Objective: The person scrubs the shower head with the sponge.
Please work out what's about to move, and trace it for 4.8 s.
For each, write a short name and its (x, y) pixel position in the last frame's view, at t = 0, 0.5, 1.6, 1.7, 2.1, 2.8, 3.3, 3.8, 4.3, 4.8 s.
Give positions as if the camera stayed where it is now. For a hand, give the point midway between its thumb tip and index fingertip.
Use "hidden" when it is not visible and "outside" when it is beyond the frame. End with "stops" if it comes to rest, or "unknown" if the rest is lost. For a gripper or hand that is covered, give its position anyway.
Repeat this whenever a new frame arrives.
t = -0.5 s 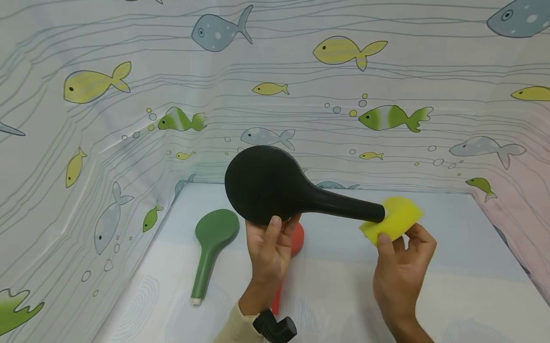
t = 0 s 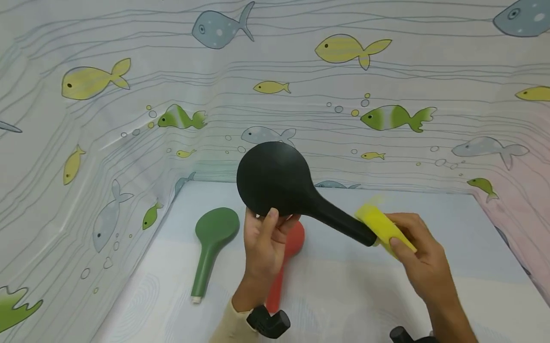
black shower head: (294, 191) (321, 215) (363, 265) (363, 266) (362, 267) stops
yellow sponge: (386, 230) hidden (419, 211) (418, 210) (416, 212) (411, 213) stops
left hand: (266, 200) (293, 205) (343, 248) (342, 249) (342, 250) (340, 251) stops

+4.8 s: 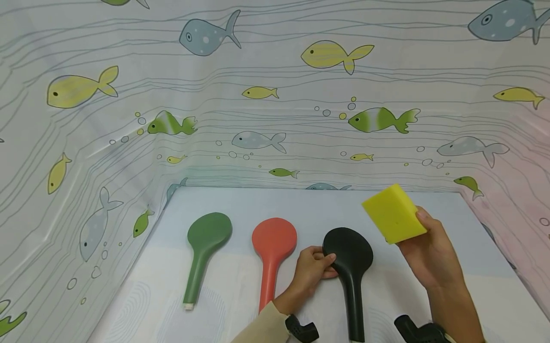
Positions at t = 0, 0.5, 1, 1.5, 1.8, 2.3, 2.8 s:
yellow sponge: (394, 214) (392, 215) (392, 215) (418, 212) (428, 217) (420, 247) (413, 257)
left hand: (329, 254) (327, 255) (326, 255) (321, 250) (308, 234) (287, 224) (277, 220)
right hand: (406, 207) (402, 209) (402, 211) (428, 208) (435, 214) (419, 243) (408, 266)

